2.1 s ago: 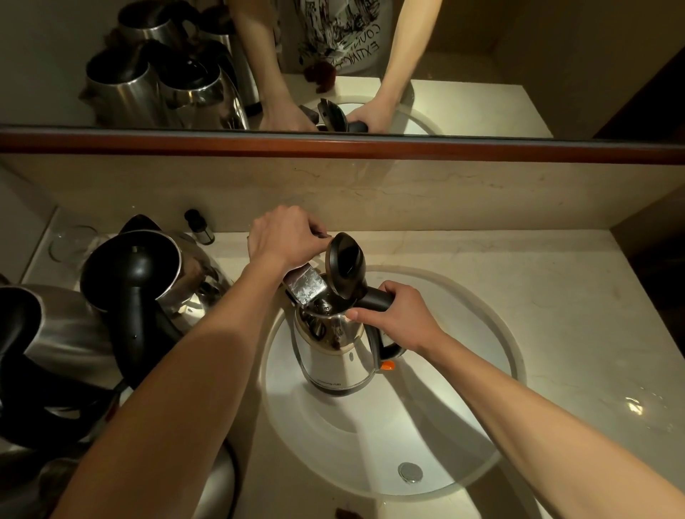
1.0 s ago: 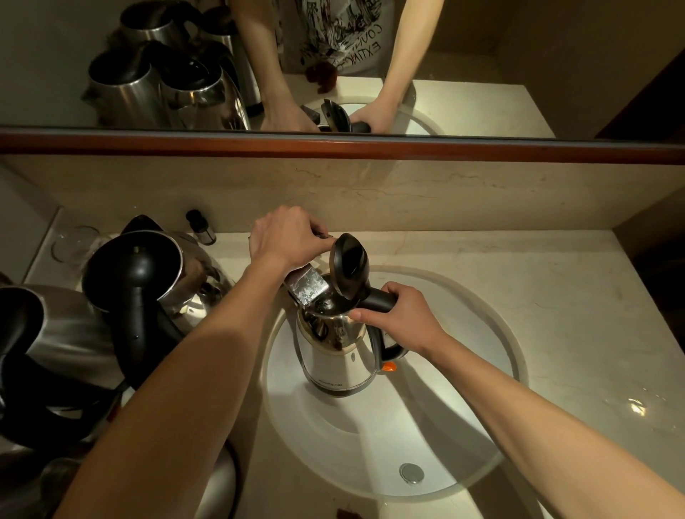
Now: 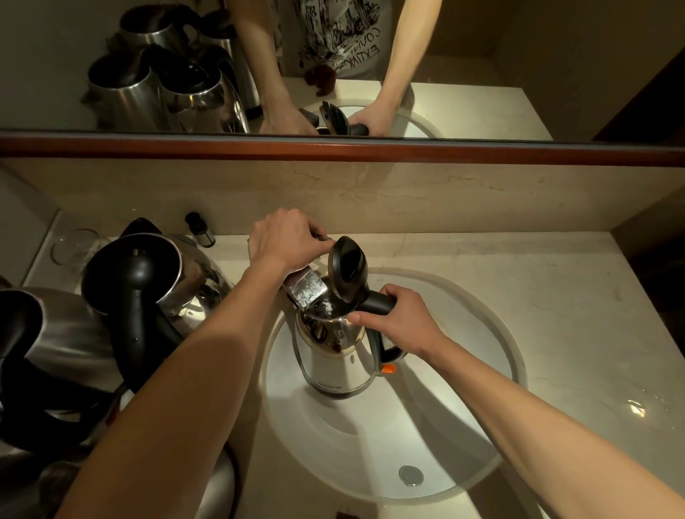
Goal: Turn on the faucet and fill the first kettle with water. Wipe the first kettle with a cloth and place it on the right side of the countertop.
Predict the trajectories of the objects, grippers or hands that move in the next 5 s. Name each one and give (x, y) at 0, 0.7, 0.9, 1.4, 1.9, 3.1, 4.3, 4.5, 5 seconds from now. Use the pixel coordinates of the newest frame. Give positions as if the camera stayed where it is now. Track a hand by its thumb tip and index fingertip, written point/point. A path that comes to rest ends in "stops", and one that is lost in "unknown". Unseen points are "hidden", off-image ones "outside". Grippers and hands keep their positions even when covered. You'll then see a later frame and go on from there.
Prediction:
polished steel kettle with orange switch: (336, 345) (336, 346) (337, 345) (336, 346) (338, 345) (339, 342) (351, 355) (365, 360) (478, 414)
chrome faucet handle: (319, 237) (319, 237) (320, 237) (318, 237) (318, 237) (319, 237) (305, 240) stops
left hand: (335, 233)/(324, 234) (336, 233)/(323, 235) (336, 234)/(322, 235) (337, 233)/(323, 235) (337, 234)/(323, 236) (336, 236)/(324, 238) (358, 230)/(360, 224) (389, 270)/(406, 247) (501, 368)/(513, 264)
right hand: (349, 317)/(375, 312) (349, 318)/(379, 313) (348, 318)/(380, 313) (350, 319)/(380, 314) (349, 319)/(378, 313) (353, 306)/(374, 311) (363, 336)/(390, 342) (380, 336)/(413, 341) (516, 409)/(541, 393)

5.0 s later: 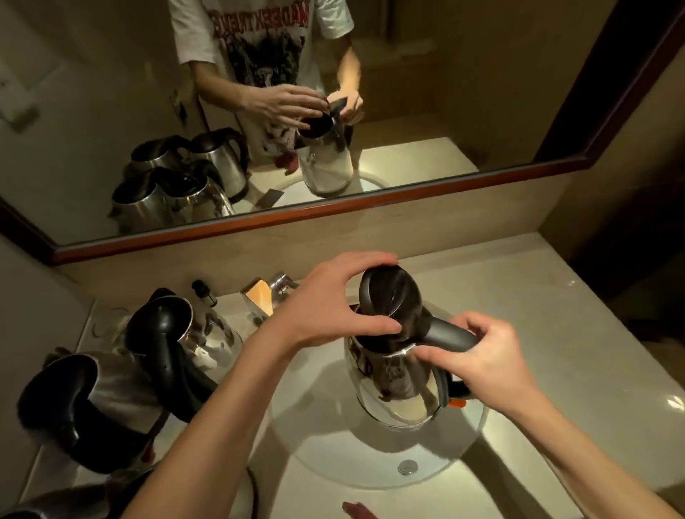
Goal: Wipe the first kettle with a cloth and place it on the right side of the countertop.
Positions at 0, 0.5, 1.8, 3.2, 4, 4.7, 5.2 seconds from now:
polished steel kettle with orange switch: (396, 362) (433, 335) (434, 376) (503, 333) (530, 338) (563, 333) (535, 337)
red cloth: (360, 510) (360, 510) (350, 514) (629, 387) (629, 354) (639, 309) (541, 282)
left hand: (395, 323)/(395, 260) (502, 348)/(472, 252) outside outside outside outside outside/(594, 268)
right hand: (416, 351)/(448, 346) (546, 344)/(575, 341) outside/(590, 449) outside outside outside outside

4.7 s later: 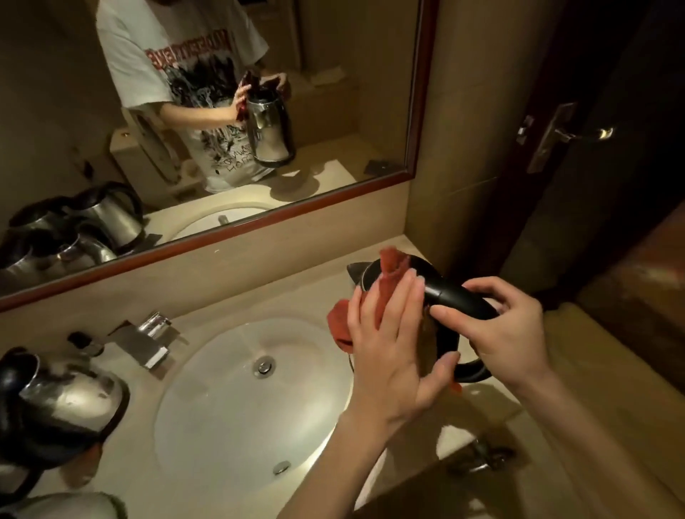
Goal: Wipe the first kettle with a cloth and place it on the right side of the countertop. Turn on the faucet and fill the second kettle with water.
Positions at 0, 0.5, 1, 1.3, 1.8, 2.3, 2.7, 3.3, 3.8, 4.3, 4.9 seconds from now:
polished steel kettle with orange switch: (412, 319) (407, 314) (407, 275) (399, 260) stops
brushed steel kettle with red switch: (70, 508) (70, 508) (70, 508) (70, 508) (70, 508) (70, 508) (70, 508) (70, 508) (70, 508) outside (160, 485)
red cloth: (369, 294) (357, 277) (369, 258) (364, 243) (363, 248) (385, 307) (395, 325) stops
left hand: (451, 335)/(417, 273) (422, 307)/(370, 265) (429, 274)/(391, 242) (417, 259)/(383, 227) (414, 261)/(384, 232) (436, 309)/(399, 292) (369, 313)/(328, 297) (101, 464)/(7, 455) outside outside (121, 486)/(40, 465)
right hand: (433, 313)/(454, 291) (435, 283)/(454, 267) (432, 239)/(445, 223) (420, 226)/(433, 214) (416, 232)/(429, 223) (421, 241)/(431, 227) (379, 299)/(385, 256) (127, 451)/(150, 361) outside outside (139, 446)/(160, 479)

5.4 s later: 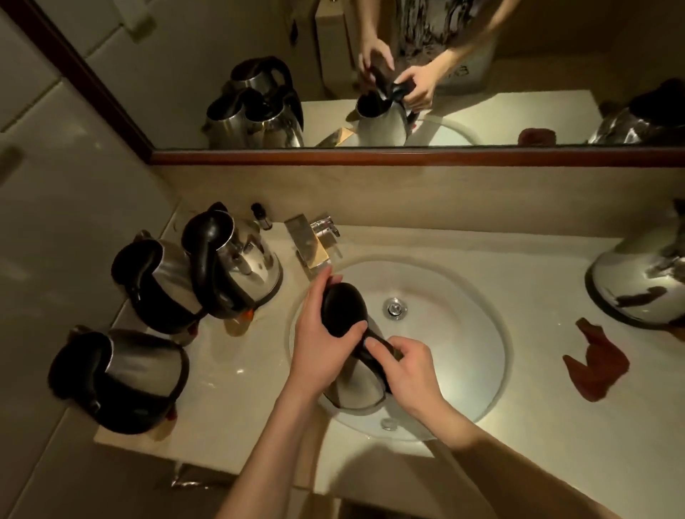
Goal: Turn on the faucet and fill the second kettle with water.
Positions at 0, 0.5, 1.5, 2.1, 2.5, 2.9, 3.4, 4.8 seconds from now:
brushed steel kettle with red switch: (353, 362) (352, 336) (342, 317) (341, 316) (342, 309) (346, 313) (347, 313) (348, 318)
left hand: (363, 325)/(332, 265) (324, 239)/(327, 225) (340, 230)/(341, 220) (345, 222)/(342, 221) stops
right hand: (368, 337)/(387, 369) (353, 317)/(373, 340) (340, 297)/(362, 322) (353, 292)/(362, 312) (349, 276)/(360, 300) (343, 285)/(370, 314) (351, 286)/(369, 308) (359, 287)/(371, 314)

